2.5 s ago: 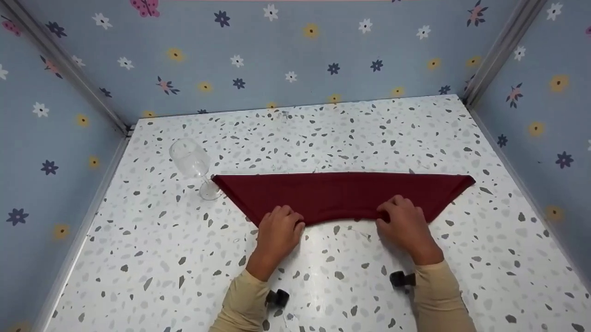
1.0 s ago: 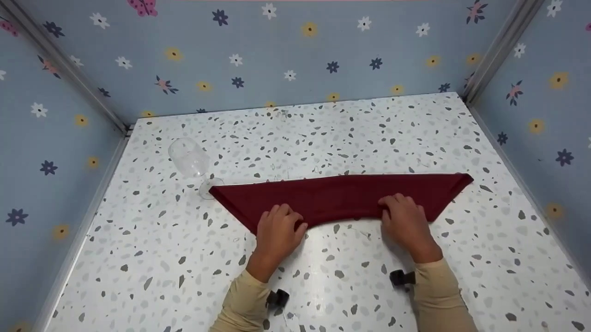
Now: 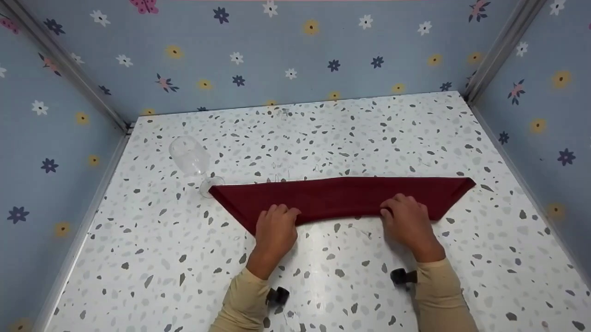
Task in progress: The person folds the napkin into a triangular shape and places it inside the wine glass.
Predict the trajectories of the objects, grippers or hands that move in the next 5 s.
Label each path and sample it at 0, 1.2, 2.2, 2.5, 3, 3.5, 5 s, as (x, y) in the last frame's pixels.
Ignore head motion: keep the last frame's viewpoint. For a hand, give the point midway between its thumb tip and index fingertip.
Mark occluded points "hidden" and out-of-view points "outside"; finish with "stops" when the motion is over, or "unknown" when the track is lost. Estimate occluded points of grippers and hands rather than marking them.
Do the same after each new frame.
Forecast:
left hand: (289, 211) (289, 214) (288, 210) (288, 209) (282, 210) (281, 212) (277, 205)

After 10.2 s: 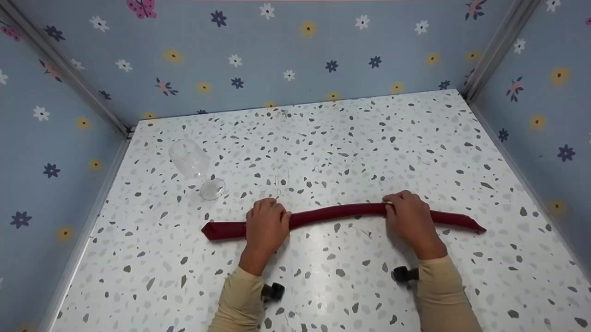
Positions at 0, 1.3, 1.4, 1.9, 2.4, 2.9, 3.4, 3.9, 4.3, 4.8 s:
left hand: (280, 211) (315, 205) (317, 206) (318, 210) (321, 210) (319, 209) (318, 207) (320, 200) (322, 196) (332, 202)
right hand: (379, 199) (365, 200) (365, 200) (366, 200) (365, 200) (363, 201) (364, 197) (365, 192) (363, 193) (361, 196)

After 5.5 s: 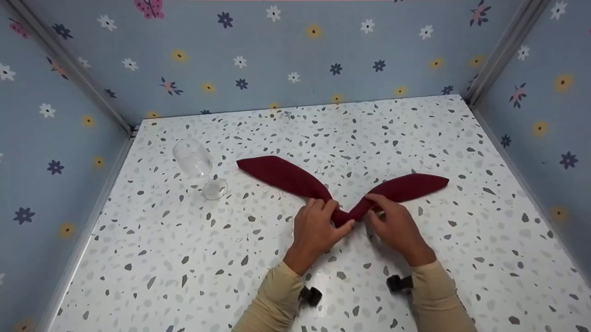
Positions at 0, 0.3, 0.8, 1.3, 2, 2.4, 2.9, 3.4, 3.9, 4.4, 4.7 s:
dark red cloth napkin: (345, 214) (346, 214) (348, 212) (351, 209) (354, 199) (357, 190) (357, 186) (354, 181) (360, 186) (360, 190) (362, 192)
left hand: (337, 212) (336, 214) (337, 212) (336, 202) (334, 199) (335, 201) (333, 199) (328, 196) (329, 200) (331, 203) (335, 205)
right hand: (360, 200) (357, 200) (357, 199) (360, 200) (360, 200) (360, 199) (358, 197) (353, 196) (358, 191) (361, 186) (364, 185)

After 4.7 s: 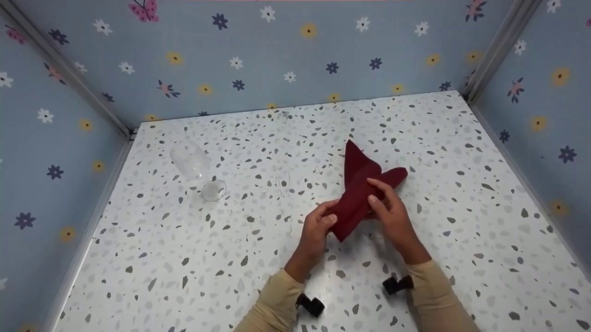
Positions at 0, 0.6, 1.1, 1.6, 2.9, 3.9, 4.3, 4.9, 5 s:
dark red cloth napkin: (359, 191) (359, 192) (368, 194) (372, 195) (374, 196) stops
right hand: (361, 183) (364, 181) (371, 178) (377, 178) (377, 181) (373, 184) stops

